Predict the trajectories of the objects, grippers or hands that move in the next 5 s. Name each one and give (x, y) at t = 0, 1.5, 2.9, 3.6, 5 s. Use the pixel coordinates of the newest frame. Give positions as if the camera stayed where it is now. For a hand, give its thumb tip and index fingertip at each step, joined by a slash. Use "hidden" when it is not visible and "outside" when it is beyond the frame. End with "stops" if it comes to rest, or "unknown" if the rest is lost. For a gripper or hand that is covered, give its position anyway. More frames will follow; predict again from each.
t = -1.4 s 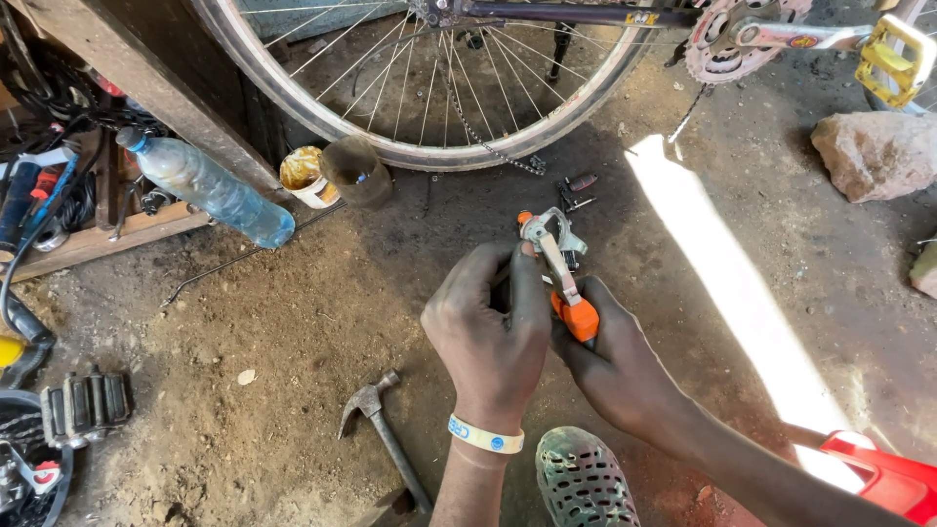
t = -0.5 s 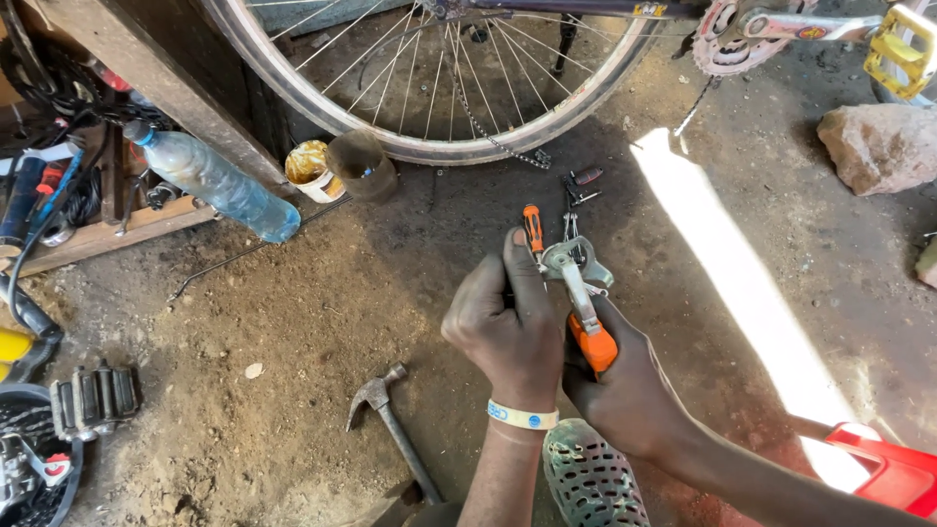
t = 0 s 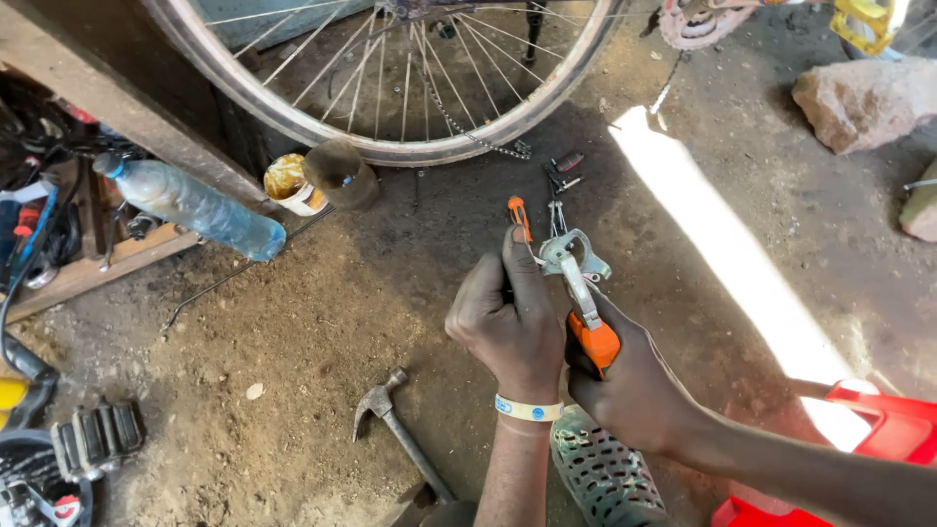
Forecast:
orange-handled pliers: (591, 324) (624, 251) (673, 205) (666, 207) (646, 234)
thin metal derailleur cage plate: (564, 255) (544, 231) (585, 221) (576, 224) (560, 245)
left hand: (509, 234)/(528, 281) (522, 261)/(531, 245) (508, 234)/(522, 231) (503, 232)/(514, 214) (548, 240)/(536, 244)
right hand: (578, 367)/(587, 352) (588, 263)/(595, 271) (637, 181)/(634, 212) (630, 184)/(632, 212) (602, 220)/(619, 225)

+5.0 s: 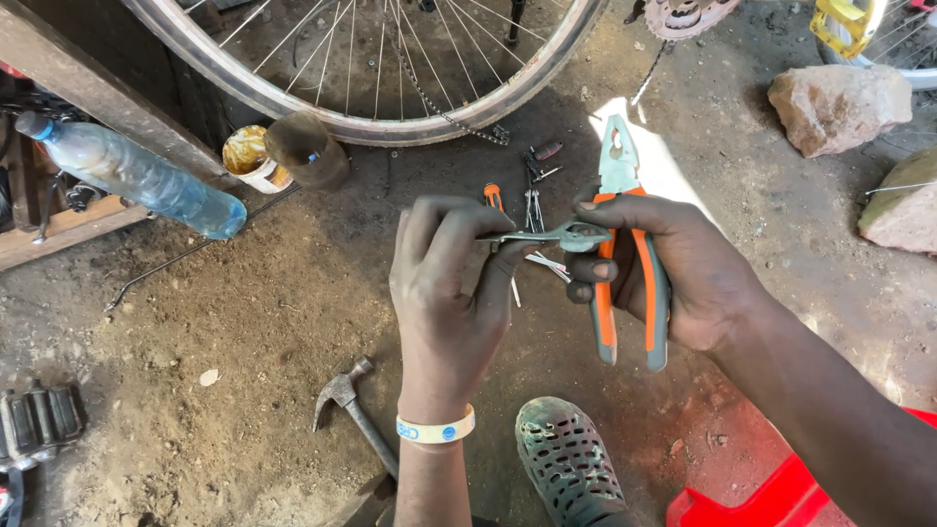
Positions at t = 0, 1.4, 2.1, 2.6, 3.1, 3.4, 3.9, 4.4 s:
orange-handled pliers: (624, 227) (595, 304) (616, 324) (628, 329) (636, 349) (635, 330) (627, 323) (634, 323)
thin metal derailleur cage plate: (534, 236) (462, 257) (485, 280) (494, 288) (491, 287) (494, 277) (492, 267) (496, 263)
left hand: (521, 230)/(508, 233) (466, 254)/(433, 256) (481, 268)/(467, 265) (487, 275)/(478, 273) (503, 289)/(485, 272) (506, 271)/(486, 261) (503, 258)/(483, 252) (509, 254)/(487, 250)
right hand: (579, 211)/(596, 217) (600, 330)/(575, 342) (625, 358)/(574, 367) (630, 357)/(637, 383) (628, 421)/(632, 403) (621, 385)/(609, 380) (619, 377)/(615, 377) (622, 376)/(624, 375)

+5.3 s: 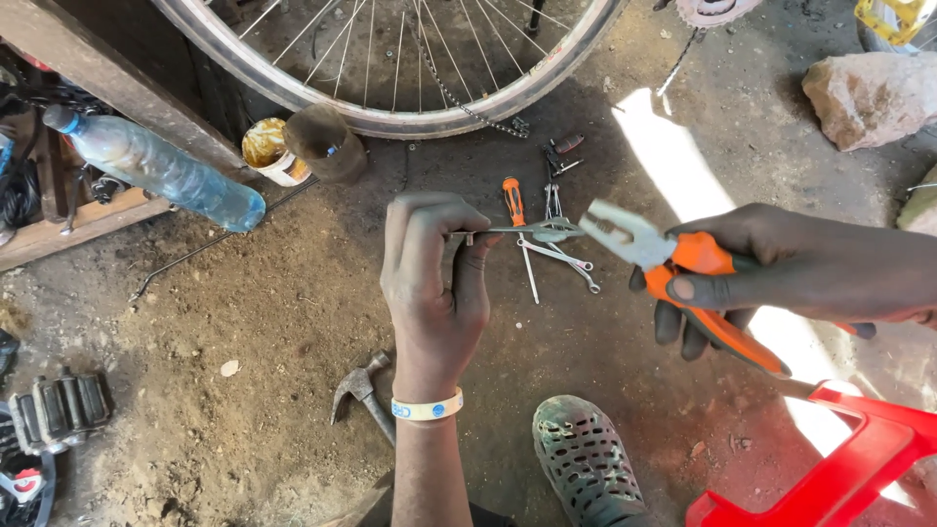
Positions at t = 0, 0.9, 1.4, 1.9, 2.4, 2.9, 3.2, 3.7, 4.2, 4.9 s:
orange-handled pliers: (682, 265) (673, 190) (708, 164) (718, 157) (718, 153) (671, 165) (648, 184) (649, 185) (653, 186) (630, 197)
thin metal derailleur cage plate: (512, 228) (548, 224) (551, 209) (557, 199) (558, 190) (539, 182) (530, 186) (521, 188) (527, 187) (526, 194)
left hand: (480, 224)/(480, 229) (509, 225)/(489, 236) (497, 217)/(470, 232) (495, 207)/(475, 229) (480, 207)/(470, 213) (453, 207)/(460, 207) (445, 208)/(453, 212) (443, 212)/(436, 209) (454, 214)/(445, 206) (467, 215)/(451, 197)
right hand: (673, 289)/(654, 318) (635, 230)/(629, 206) (656, 200)/(642, 168) (665, 190)/(667, 168) (660, 178)/(670, 163) (630, 165)/(644, 166) (616, 173)/(611, 172) (609, 174)/(612, 173) (613, 176)/(615, 171) (601, 178)/(605, 190)

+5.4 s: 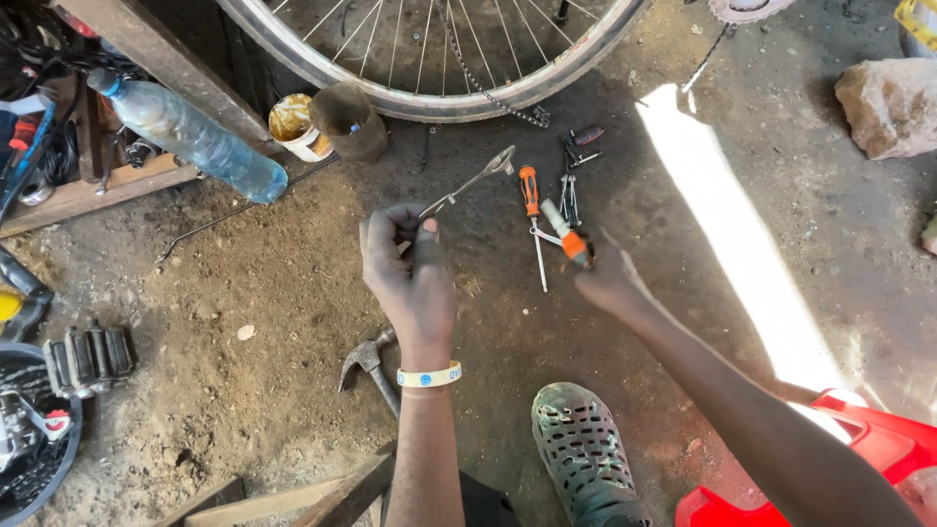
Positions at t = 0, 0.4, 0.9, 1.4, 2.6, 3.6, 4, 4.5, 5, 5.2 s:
orange-handled pliers: (572, 243) (559, 278) (568, 286) stops
thin metal derailleur cage plate: (466, 186) (476, 225) (478, 235) (498, 239) outside hidden hidden hidden hidden hidden
left hand: (423, 225)/(423, 211) (434, 258)/(437, 244) (452, 285)/(453, 271) (460, 282)/(459, 263) outside unknown
right hand: (564, 275)/(569, 241) (551, 301)/(569, 268) (556, 226)/(542, 212) (568, 237)/(569, 232) outside unknown

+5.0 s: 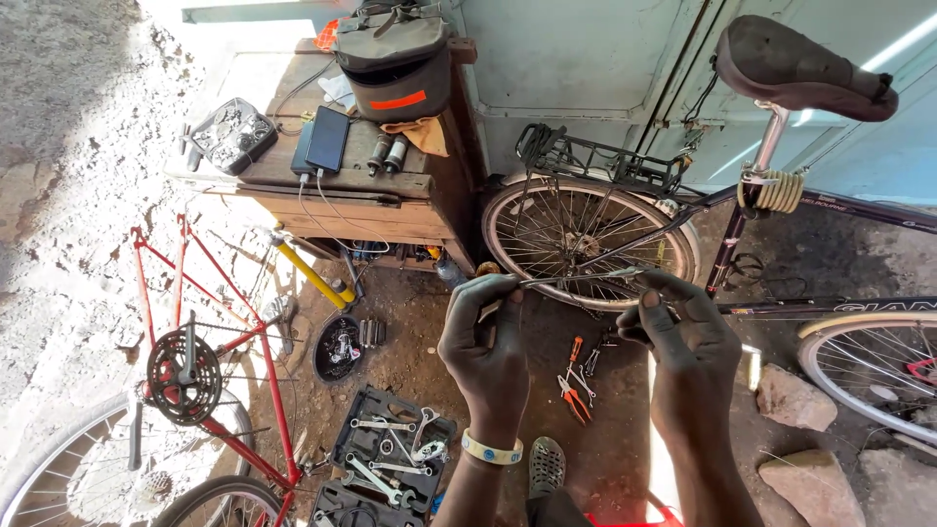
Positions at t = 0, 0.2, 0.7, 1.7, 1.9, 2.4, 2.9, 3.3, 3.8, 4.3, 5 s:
thin metal derailleur cage plate: (575, 278) (584, 265) (597, 285) outside outside hidden hidden outside outside outside outside
left hand: (515, 293)/(515, 284) (519, 283)/(519, 271) (531, 308)/(523, 284) outside outside outside unknown
right hand: (647, 300)/(640, 277) (654, 286)/(647, 266) (667, 316)/(670, 286) outside outside unknown

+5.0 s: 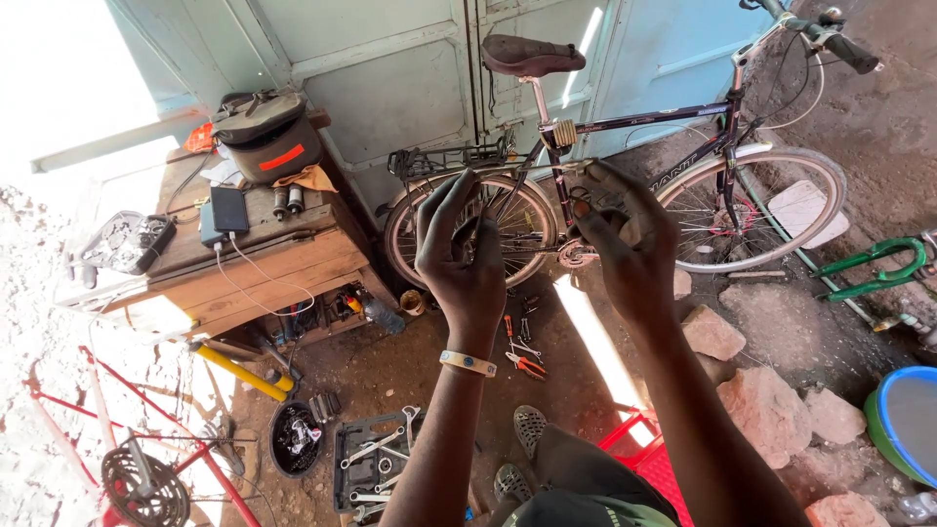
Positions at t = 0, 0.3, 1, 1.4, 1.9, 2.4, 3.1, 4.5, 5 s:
thin metal derailleur cage plate: (533, 171) (529, 196) (510, 338) (509, 370) (510, 342) (524, 328) (493, 347) (402, 428) (396, 416)
left hand: (488, 219)/(468, 176) (482, 223)/(475, 215) (487, 358)/(486, 347) (491, 392)/(488, 377) (494, 357)/(493, 355) (508, 340)/(509, 336) (472, 366)/(465, 355) (397, 453)/(392, 447) (420, 415)/(419, 411)
right hand: (580, 207)/(592, 164) (569, 223)/(581, 185) (541, 332)/(548, 332) (539, 372)/(541, 360) (564, 307)/(534, 330) (548, 325)/(546, 321) (519, 349)/(519, 343) (427, 410)/(421, 408) (432, 398)/(427, 401)

